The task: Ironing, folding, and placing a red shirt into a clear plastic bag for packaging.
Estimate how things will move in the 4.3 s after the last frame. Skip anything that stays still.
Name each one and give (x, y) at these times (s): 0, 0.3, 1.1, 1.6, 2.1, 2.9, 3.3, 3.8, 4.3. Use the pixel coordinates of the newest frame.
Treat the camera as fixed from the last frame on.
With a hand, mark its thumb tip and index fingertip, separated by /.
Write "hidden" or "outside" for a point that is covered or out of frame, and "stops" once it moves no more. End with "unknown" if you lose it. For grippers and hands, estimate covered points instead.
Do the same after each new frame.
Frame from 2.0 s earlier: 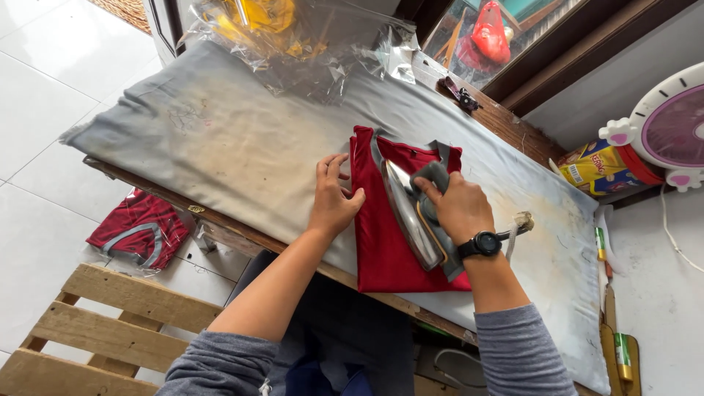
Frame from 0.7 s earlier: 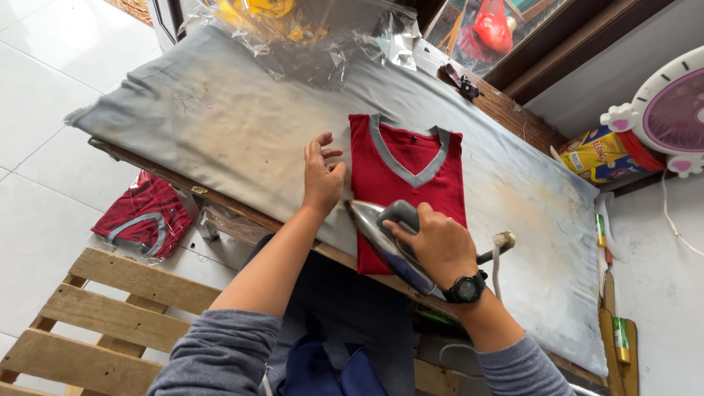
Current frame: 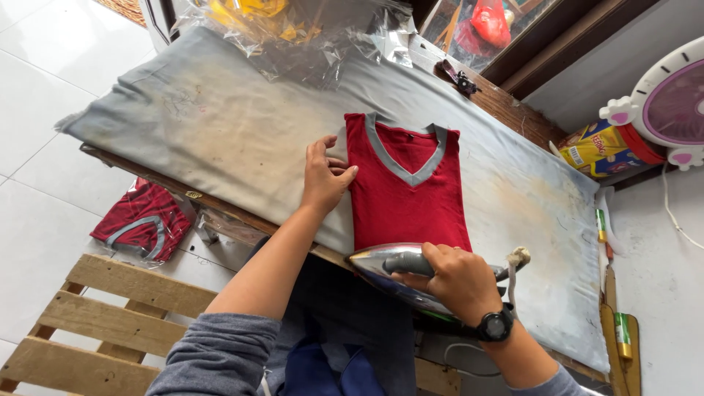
gray and silver clothes iron: (409, 273) (401, 267) (377, 202) (424, 234) (464, 231) (472, 177) (473, 179) (480, 186) (462, 212)
red V-neck shirt with gray collar: (408, 196) (407, 196) (410, 188) (407, 193) (394, 214) (392, 214) (407, 198) stops
left hand: (354, 169)/(334, 140) (352, 133)/(338, 127) (344, 112)/(333, 95) (369, 107)/(381, 94) (452, 139)/(462, 136) (446, 117)/(447, 115) (418, 141)/(419, 125) (374, 154)/(363, 120) (372, 156)/(362, 120)
right hand: (398, 280)/(428, 261) (393, 262)/(432, 260) (367, 195)/(405, 197) (420, 231)/(453, 237) (464, 223)/(492, 241) (468, 156)/(492, 176) (473, 151)/(497, 170) (485, 150)/(512, 178) (465, 184)/(494, 209)

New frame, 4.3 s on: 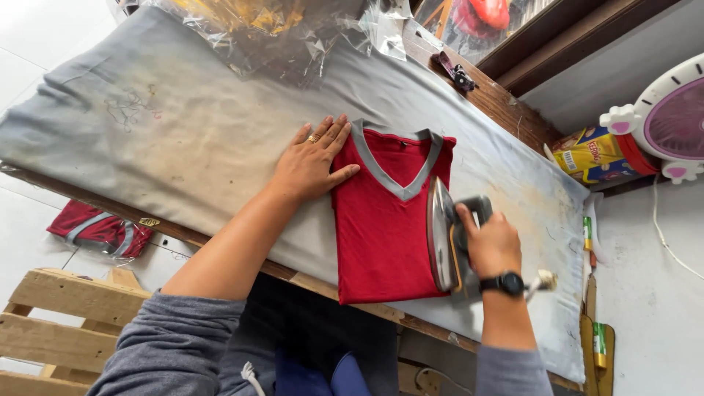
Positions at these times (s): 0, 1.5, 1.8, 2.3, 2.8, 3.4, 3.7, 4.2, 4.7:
gray and silver clothes iron: (453, 234) (590, 252) (571, 272) stops
clear plastic bag: hidden hidden hidden hidden (313, 10) outside (431, 143) (338, 261) (312, 257)
left hand: (358, 171)/(348, 128) (425, 264)/(442, 223) (419, 316)/(440, 276) (242, 65)/(252, 50) (235, 62)/(250, 31) outside (390, 237)/(419, 226) (351, 385)/(365, 375) (311, 375)/(329, 370)
right hand: (457, 205)/(485, 230) (549, 253)/(577, 254) (517, 266)/(537, 259) (401, 252)/(411, 214) (402, 252)/(411, 215) (403, 252)/(412, 217) (391, 258)/(421, 219) (399, 300)/(436, 270) (388, 294)/(381, 273)

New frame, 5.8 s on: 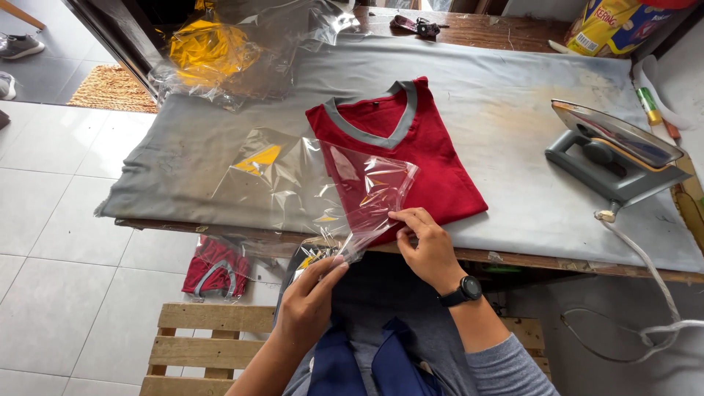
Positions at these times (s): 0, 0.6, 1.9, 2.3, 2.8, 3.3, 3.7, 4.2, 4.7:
red V-neck shirt with gray collar: (396, 161) (396, 161) (396, 161) (395, 163) (394, 202) (393, 199) (368, 192) (379, 186) (457, 206)
clear plastic bag: (313, 200) (338, 213) (265, 213) (264, 209) (214, 216) (203, 217) (204, 212) (256, 162) (342, 65)
left hand: (328, 275)/(344, 266) (322, 289)/(329, 262) (260, 299)/(266, 309) (271, 279)/(278, 282) (143, 275)/(126, 274) (122, 283)/(90, 286) (130, 269)/(98, 266) (185, 97)/(168, 37) (327, 70)/(316, 42)
right hand: (402, 232)/(389, 215) (408, 226)/(412, 220) (393, 247)/(396, 246) (455, 182)/(452, 159) (458, 290)/(440, 235) (431, 207)/(409, 211) (347, 188)/(352, 195) (361, 177)/(371, 187) (474, 214)/(448, 207)

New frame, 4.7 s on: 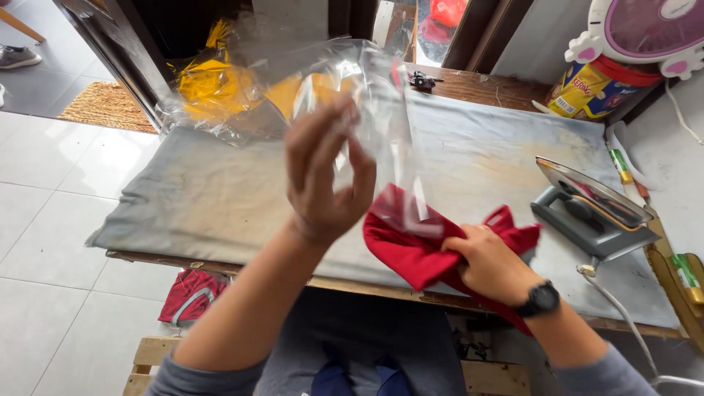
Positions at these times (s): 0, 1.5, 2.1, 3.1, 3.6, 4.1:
red V-neck shirt with gray collar: (451, 251) (479, 304) (446, 253) (447, 259) (445, 259) (442, 235)
clear plastic bag: (357, 126) (464, 240) (415, 189) (420, 200) stops
left hand: (351, 139)/(347, 121) (460, 324)/(487, 325) (410, 287)/(431, 260) (412, 305)/(415, 296) (421, 310)/(401, 301) (465, 286)/(441, 277)
right hand: (468, 260)/(442, 252) (497, 269)/(495, 286) (440, 235)/(456, 222) (505, 264)/(521, 259) (506, 271)/(525, 253) (449, 327)/(465, 282)

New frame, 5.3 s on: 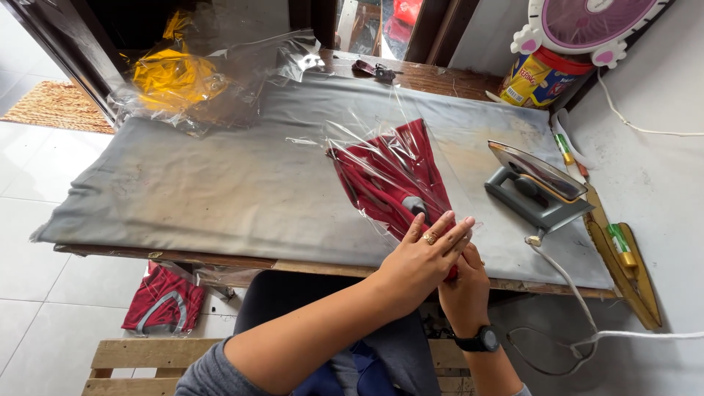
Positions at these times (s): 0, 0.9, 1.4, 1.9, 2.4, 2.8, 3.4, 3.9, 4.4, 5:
red V-neck shirt with gray collar: (401, 187) (394, 188) (388, 193) (384, 194) (389, 194) (392, 194) (389, 194) (396, 194) (393, 184) (393, 184)
clear plastic bag: (394, 176) (397, 196) (387, 200) (383, 198) (389, 196) (392, 195) (389, 201) (396, 203) (399, 199) (400, 195)
left hand: (433, 263)/(472, 232) (442, 310)/(482, 273) (420, 281)/(445, 252) (415, 285)/(433, 258) (415, 288)/(437, 258) (412, 288)/(450, 268) (390, 260)/(401, 239) (395, 277)/(407, 247) (425, 266)/(426, 234) (422, 274)/(431, 244)
right hand: (441, 261)/(445, 243) (429, 255)/(439, 233) (426, 243)/(429, 216) (445, 238)/(450, 214) (416, 258)/(422, 229) (424, 260)/(422, 233) (471, 237)/(454, 220) (457, 260)/(463, 232) (386, 225)/(400, 190) (374, 208)/(398, 168)

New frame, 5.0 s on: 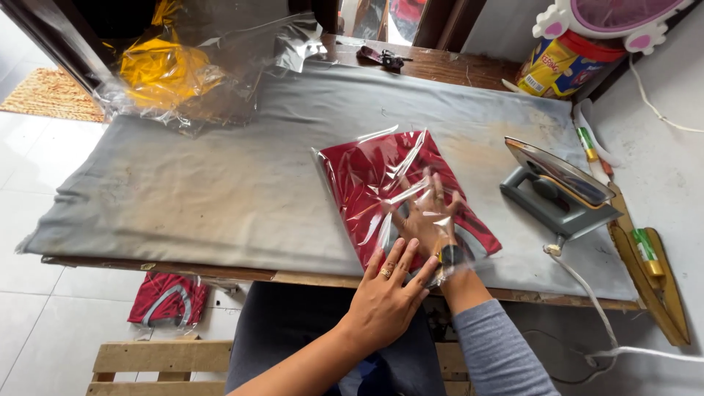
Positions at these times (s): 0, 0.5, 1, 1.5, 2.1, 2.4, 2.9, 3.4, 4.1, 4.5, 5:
red V-neck shirt with gray collar: (404, 200) (404, 200) (404, 200) (404, 200) (404, 200) (387, 200) (424, 222) (495, 264) (369, 207) (376, 207) (397, 225)
clear plastic bag: (404, 205) (401, 206) (401, 208) (389, 196) (392, 199) (390, 199) (426, 203) (495, 231) (363, 203) (369, 205) (389, 223)
left hand: (426, 290)/(437, 259) (421, 295)/(432, 265) (408, 304)/(425, 277) (379, 287)/(410, 258) (378, 286)/(395, 264) (370, 291)/(396, 273) (330, 218)/(346, 207) (373, 216)/(374, 178) (272, 255)/(248, 230) (313, 243)/(315, 227) (333, 265)/(332, 247)
right hand: (375, 214)/(402, 169) (398, 213)/(426, 185) (401, 264)/(415, 227) (395, 258)/(416, 206) (490, 217)/(489, 207) (471, 221)/(471, 227) (544, 172)/(548, 159) (615, 37)/(623, 35) (383, 212)/(407, 182) (355, 199)/(382, 160) (363, 218)/(390, 179)

